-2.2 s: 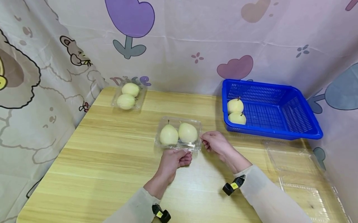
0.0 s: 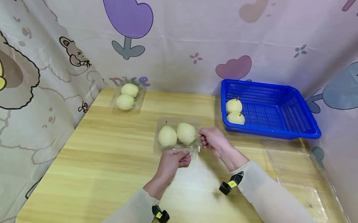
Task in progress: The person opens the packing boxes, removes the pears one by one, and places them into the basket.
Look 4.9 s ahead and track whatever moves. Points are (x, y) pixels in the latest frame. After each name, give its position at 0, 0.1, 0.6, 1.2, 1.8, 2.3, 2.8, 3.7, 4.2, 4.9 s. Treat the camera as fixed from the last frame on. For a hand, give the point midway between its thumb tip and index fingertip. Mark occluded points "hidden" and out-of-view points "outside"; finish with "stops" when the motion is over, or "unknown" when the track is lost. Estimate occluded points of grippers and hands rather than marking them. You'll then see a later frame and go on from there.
clear plastic clamshell box: (177, 136) (178, 136) (178, 135) (178, 134) (180, 132) (180, 127) stops
left hand: (186, 154) (185, 154) (184, 152) (184, 152) (185, 152) (186, 152) (187, 154) (167, 132) (166, 134) unknown
right hand: (197, 134) (196, 135) (196, 134) (197, 128) (201, 118) (202, 109) (197, 118) (194, 121) (192, 122) (186, 125)

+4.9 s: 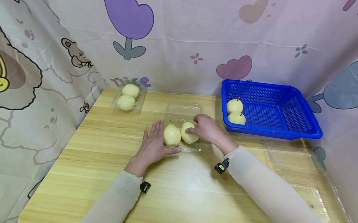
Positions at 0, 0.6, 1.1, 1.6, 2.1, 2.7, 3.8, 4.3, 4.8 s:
pale yellow pear: (190, 133) (190, 135) (190, 137) (190, 134) (189, 133) (190, 133) (232, 109) (251, 105) (261, 106)
right hand: (187, 126) (184, 132) (185, 138) (186, 134) (186, 134) (187, 134) (232, 111) (250, 108) (260, 108)

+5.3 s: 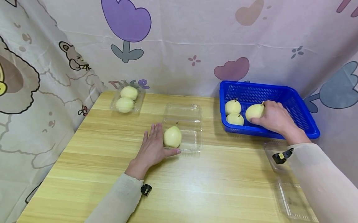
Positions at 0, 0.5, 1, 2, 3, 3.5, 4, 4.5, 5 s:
pale yellow pear: (256, 113) (254, 118) (253, 120) (252, 121) stops
right hand: (255, 113) (253, 117) (252, 120) (252, 122) (252, 112) (234, 103) (200, 115) (178, 126) (171, 137)

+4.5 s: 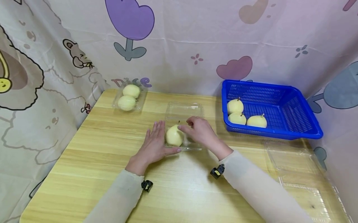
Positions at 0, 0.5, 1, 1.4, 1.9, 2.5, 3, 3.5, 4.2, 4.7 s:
pale yellow pear: (175, 136) (175, 135) (174, 136) (175, 134) (177, 133) (177, 132) (178, 132) (179, 130) (185, 125) (193, 121)
right hand: (179, 125) (173, 135) (171, 138) (171, 134) (175, 133) (174, 133) (174, 133) (176, 131) (182, 127) (190, 122)

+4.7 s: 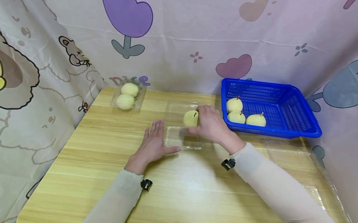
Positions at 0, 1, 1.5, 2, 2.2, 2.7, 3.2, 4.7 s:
pale yellow pear: (192, 120) (230, 101) (248, 96) (254, 97) (254, 98) (252, 103) (251, 105) (251, 108)
right hand: (189, 121) (228, 101) (246, 96) (252, 97) (252, 101) (250, 105) (250, 107) (249, 110)

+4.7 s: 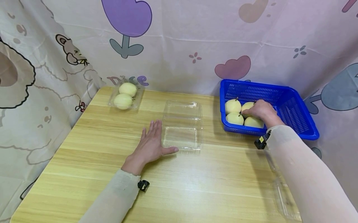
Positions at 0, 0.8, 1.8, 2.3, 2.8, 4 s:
right hand: (247, 112) (250, 106) (196, 105) (198, 109) (197, 114) (199, 113)

